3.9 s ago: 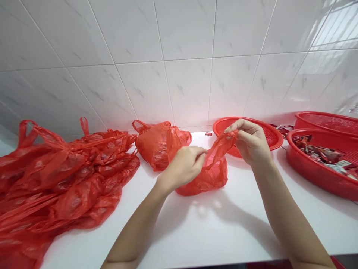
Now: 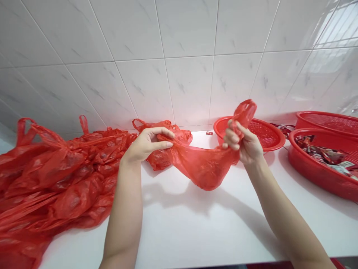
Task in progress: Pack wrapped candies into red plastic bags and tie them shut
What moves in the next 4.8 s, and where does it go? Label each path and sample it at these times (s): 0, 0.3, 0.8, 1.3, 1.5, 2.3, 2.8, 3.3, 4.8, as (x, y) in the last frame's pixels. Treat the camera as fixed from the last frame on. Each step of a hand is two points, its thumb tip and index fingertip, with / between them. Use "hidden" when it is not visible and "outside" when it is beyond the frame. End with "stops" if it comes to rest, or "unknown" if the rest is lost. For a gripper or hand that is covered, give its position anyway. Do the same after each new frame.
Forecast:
small red plastic bag of candies: (206, 166) (199, 170) (192, 173) (193, 169) (193, 166) (197, 169) (196, 169) (196, 170) (199, 173)
left hand: (176, 145)/(176, 141) (175, 141)/(175, 134) (176, 136)/(177, 128) (179, 137)/(176, 142) (179, 135)/(176, 139) (199, 144)/(201, 146) (199, 143)/(192, 143) (201, 150)/(191, 160) (195, 155)/(191, 159)
right hand: (226, 125)/(228, 134) (217, 135)/(220, 143) (201, 142)/(205, 147) (207, 133)/(210, 139) (205, 136)/(208, 141) (199, 161)/(205, 161) (200, 156)/(201, 147) (202, 153)/(197, 153) (214, 155)/(215, 158)

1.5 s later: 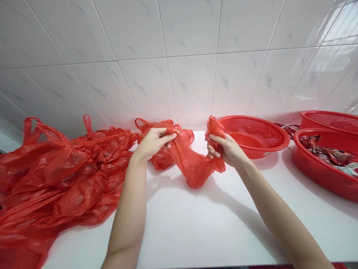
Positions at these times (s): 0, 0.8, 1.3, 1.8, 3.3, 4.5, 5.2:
small red plastic bag of candies: (196, 166) (200, 169) (200, 168) (200, 170) (203, 172) (214, 173) (198, 169)
left hand: (181, 135)/(178, 139) (201, 143)/(203, 145) (201, 142)/(194, 143) (204, 149)/(194, 159) (197, 155)/(193, 159) (212, 151)/(207, 158) (189, 128)/(185, 136)
right hand: (207, 136)/(210, 141) (202, 161)/(207, 161) (202, 156)/(203, 146) (204, 153)/(199, 153) (217, 154)/(218, 157) (204, 148)/(206, 141) (192, 162)/(188, 152)

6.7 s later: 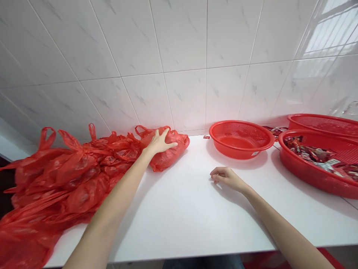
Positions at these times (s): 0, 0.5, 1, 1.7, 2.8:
red bag stuffed with spare bags: (167, 150) (174, 149) (206, 155) (180, 135) (177, 129)
left hand: (175, 142)/(166, 128) (168, 154)/(171, 154) (187, 164)/(186, 164) (175, 144)/(173, 145) (174, 145)/(168, 141)
right hand: (213, 177)/(213, 179) (210, 177)/(208, 173) (216, 168)/(209, 156) (208, 182)/(205, 161) (210, 187)/(201, 173)

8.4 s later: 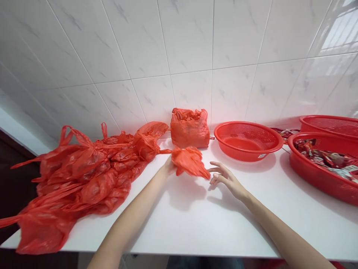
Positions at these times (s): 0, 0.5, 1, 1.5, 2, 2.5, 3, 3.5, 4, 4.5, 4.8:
empty red plastic bag: (189, 162) (205, 177) (208, 175) (201, 176) (201, 172) (204, 166) (203, 172) (202, 170) (199, 168) (201, 169) (199, 166)
left hand: (188, 152)/(191, 155) (194, 170)/(197, 167) (190, 166)/(189, 168) (191, 166)/(192, 164) (197, 178)/(196, 166) (188, 167)/(190, 166) (213, 197)/(217, 187) (212, 195)/(217, 184) (206, 184)/(217, 179) (198, 181)/(208, 175) (175, 163)/(183, 169)
right hand: (213, 172)/(209, 163) (212, 175)/(211, 166) (217, 169)/(217, 161) (210, 177)/(212, 160) (214, 179)/(211, 163) (227, 161)/(231, 161) (216, 166)/(211, 173) (213, 169)/(212, 179) (211, 172)/(212, 167) (216, 175)/(218, 161) (223, 168)/(224, 159)

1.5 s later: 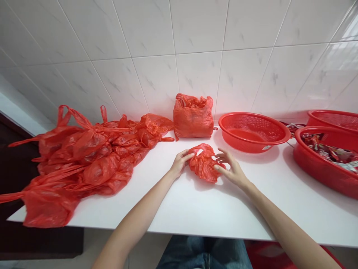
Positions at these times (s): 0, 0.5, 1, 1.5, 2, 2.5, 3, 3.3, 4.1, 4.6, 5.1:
empty red plastic bag: (204, 164) (204, 161) (208, 154) (207, 160) (206, 158) (203, 156) (205, 156) (203, 153) (205, 151) (205, 151) (196, 152)
left hand: (195, 154)/(195, 152) (200, 165)/(199, 154) (193, 153)/(194, 153) (216, 184)/(220, 175) (215, 182)/(221, 172) (211, 171)/(222, 167) (203, 168)/(213, 162) (181, 148)/(188, 155) (186, 146)/(192, 144) (196, 164)/(195, 145) (170, 141)/(164, 137)
right hand: (214, 165)/(217, 149) (217, 167)/(214, 151) (232, 150)/(236, 151) (221, 154)/(214, 161) (218, 157)/(216, 167) (215, 160)/(216, 156) (220, 163)/(222, 150) (228, 157)/(229, 148) (222, 153)/(218, 149) (224, 152)/(221, 151) (222, 156)/(224, 158)

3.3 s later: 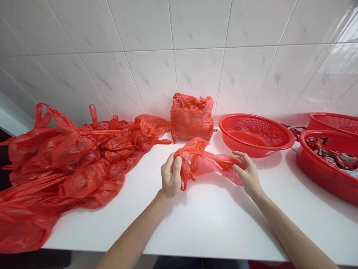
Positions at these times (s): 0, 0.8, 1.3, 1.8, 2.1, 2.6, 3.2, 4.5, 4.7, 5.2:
empty red plastic bag: (204, 161) (206, 158) (206, 158) (196, 159) (196, 160) (191, 158) (201, 164) (207, 162) (204, 168) (200, 180)
left hand: (179, 157)/(187, 164) (186, 154)/(192, 150) (196, 174)/(195, 152) (167, 147)/(160, 141) (205, 179)/(211, 173) (192, 164)/(190, 177) (172, 156)/(178, 156) (188, 168)/(188, 176) (189, 174)/(186, 180) (180, 187)/(178, 193)
right hand: (230, 163)/(231, 154) (225, 160)/(220, 155) (227, 159)/(223, 157) (225, 165)/(227, 166) (222, 167)/(223, 168) (219, 177)/(223, 175) (231, 157)/(229, 158) (239, 159)/(246, 149) (237, 158)/(248, 144) (210, 181)/(206, 182)

